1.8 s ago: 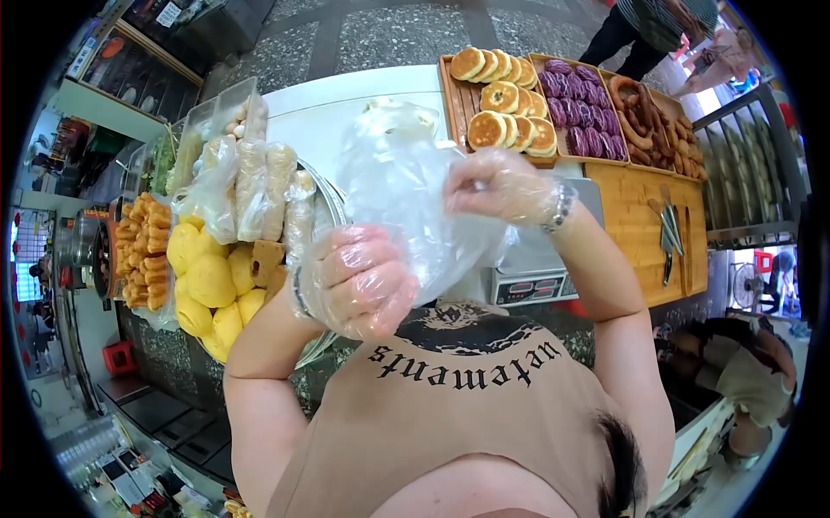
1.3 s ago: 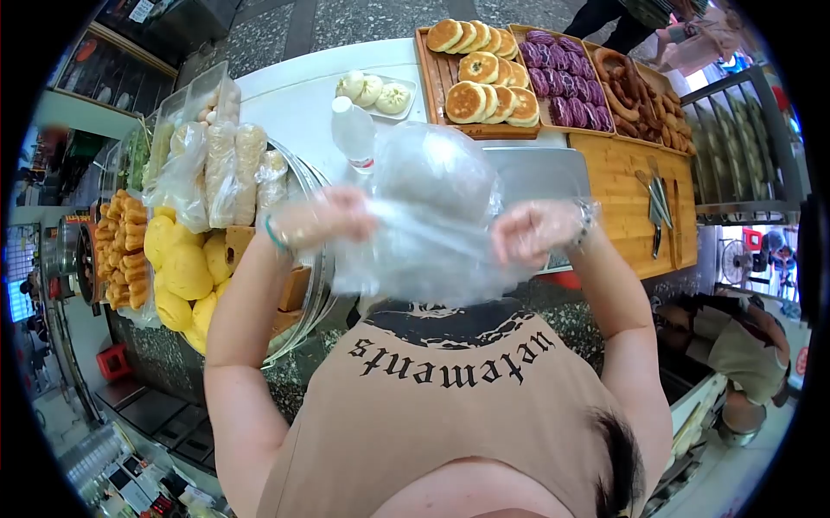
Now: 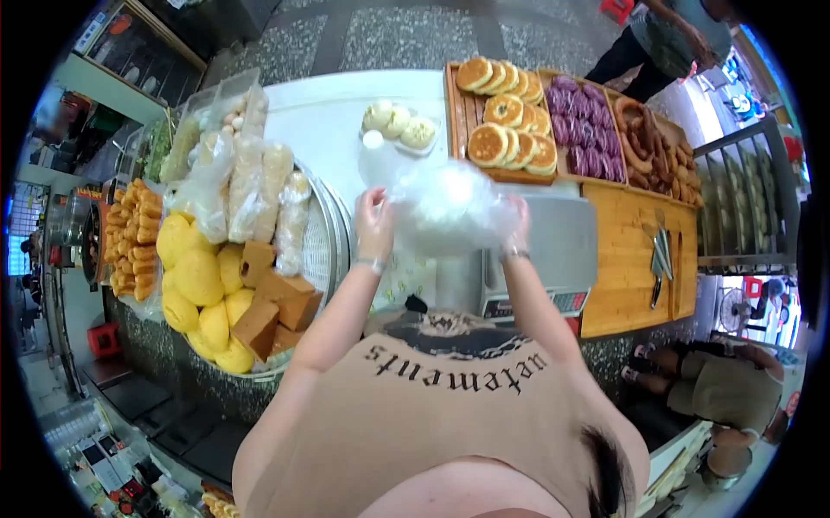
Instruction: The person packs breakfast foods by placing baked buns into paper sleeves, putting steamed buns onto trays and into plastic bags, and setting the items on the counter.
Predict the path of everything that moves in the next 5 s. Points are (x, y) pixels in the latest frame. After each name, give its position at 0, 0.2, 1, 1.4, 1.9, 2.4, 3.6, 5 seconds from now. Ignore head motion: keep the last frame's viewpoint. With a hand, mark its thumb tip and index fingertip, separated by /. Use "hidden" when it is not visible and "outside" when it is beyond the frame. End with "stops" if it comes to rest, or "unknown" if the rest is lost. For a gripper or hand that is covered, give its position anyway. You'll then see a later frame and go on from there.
clear plastic bottle with white cap: (377, 162) (377, 162) (377, 162) (377, 162) (377, 162) (372, 165) (202, 425) hidden
left hand: (384, 201)/(386, 194) (416, 208)/(422, 184) (378, 142)/(371, 108) (481, 199)/(481, 190) (473, 199)/(475, 185) (391, 142)/(379, 129) (177, 464)/(152, 452) outside
right hand: (513, 201)/(499, 194) (482, 205)/(484, 185) (447, 189)/(450, 155) (412, 204)/(410, 179) (417, 206)/(416, 180) unknown

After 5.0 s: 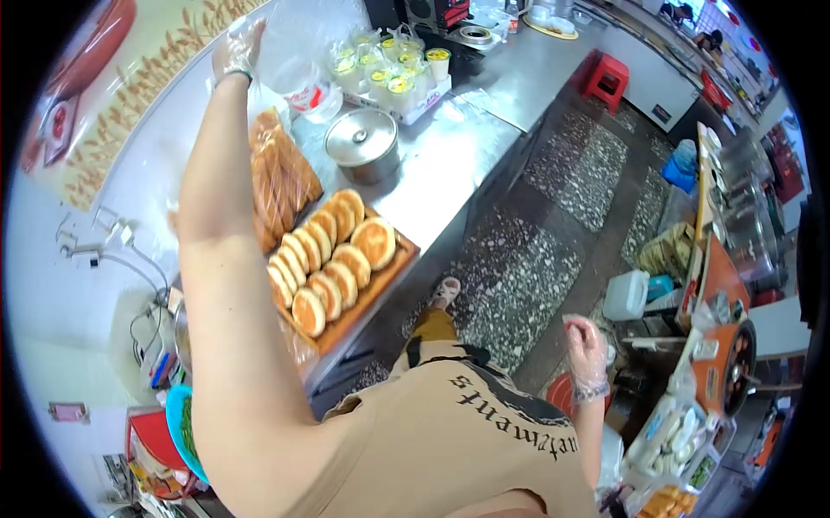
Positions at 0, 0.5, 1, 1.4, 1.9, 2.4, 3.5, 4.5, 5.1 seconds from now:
left hand: (264, 22)/(238, 32) (398, 175)/(399, 181) (631, 328)/(639, 318) outside outside unknown
right hand: (573, 329)/(572, 325) (552, 234)/(550, 239) (588, 415)/(588, 410) unknown

